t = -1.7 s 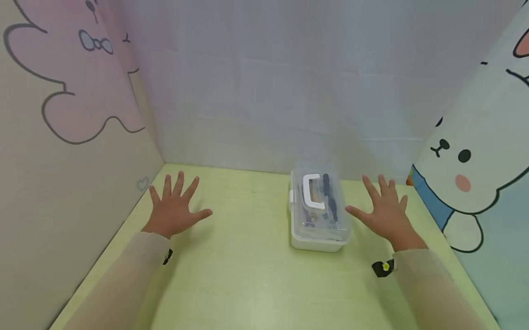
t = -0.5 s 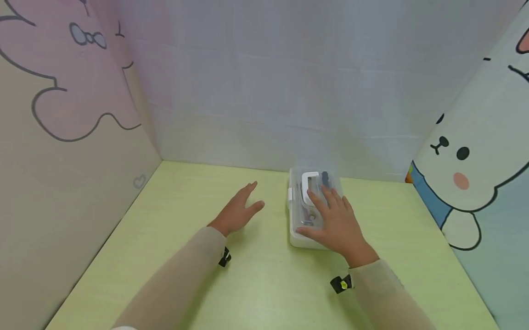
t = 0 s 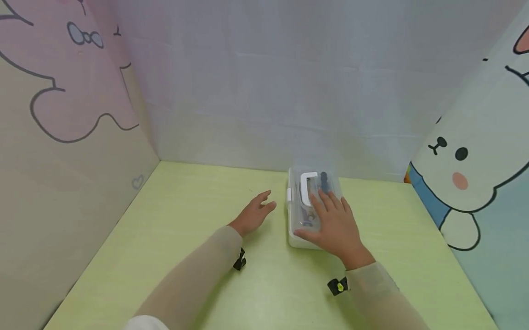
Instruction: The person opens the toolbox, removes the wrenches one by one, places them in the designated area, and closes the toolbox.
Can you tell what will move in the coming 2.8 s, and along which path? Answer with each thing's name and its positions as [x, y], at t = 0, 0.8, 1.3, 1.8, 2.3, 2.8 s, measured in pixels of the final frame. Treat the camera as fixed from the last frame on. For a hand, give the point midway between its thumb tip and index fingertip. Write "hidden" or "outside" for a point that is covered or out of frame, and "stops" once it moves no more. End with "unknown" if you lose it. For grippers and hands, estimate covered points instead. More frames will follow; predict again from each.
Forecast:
left hand: [271, 196] [284, 193] [290, 194] [291, 200] stops

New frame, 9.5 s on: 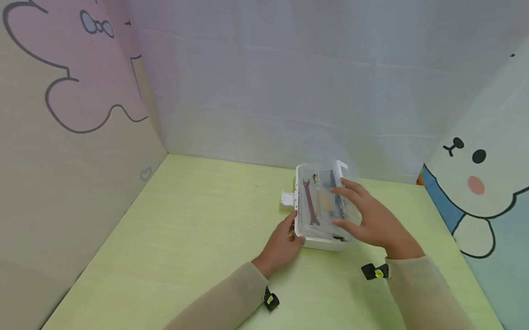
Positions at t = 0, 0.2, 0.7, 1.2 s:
right hand: [332, 206] [339, 205] [359, 200] [369, 201]

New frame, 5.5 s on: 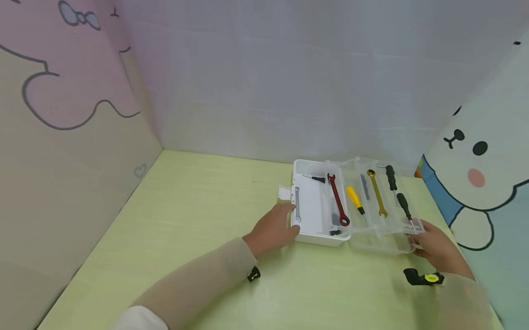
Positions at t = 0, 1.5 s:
left hand: [295, 216] [357, 195]

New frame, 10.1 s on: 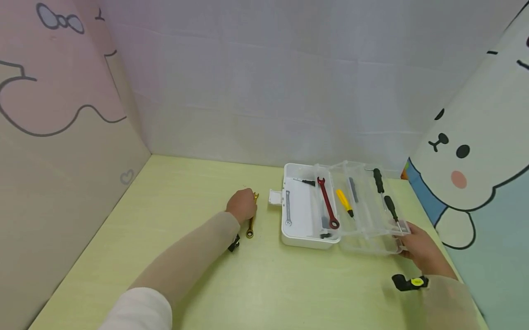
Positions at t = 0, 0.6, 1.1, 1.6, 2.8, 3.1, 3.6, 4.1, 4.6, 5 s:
red wrench: [327, 203] [327, 203] [327, 203] [327, 203] [327, 203] [328, 202] [329, 203] [330, 202] [330, 199] [321, 194]
left hand: [250, 205] [252, 191] [273, 191] [299, 196] [332, 203] [331, 211] [333, 212] [329, 208] [325, 201] [319, 199]

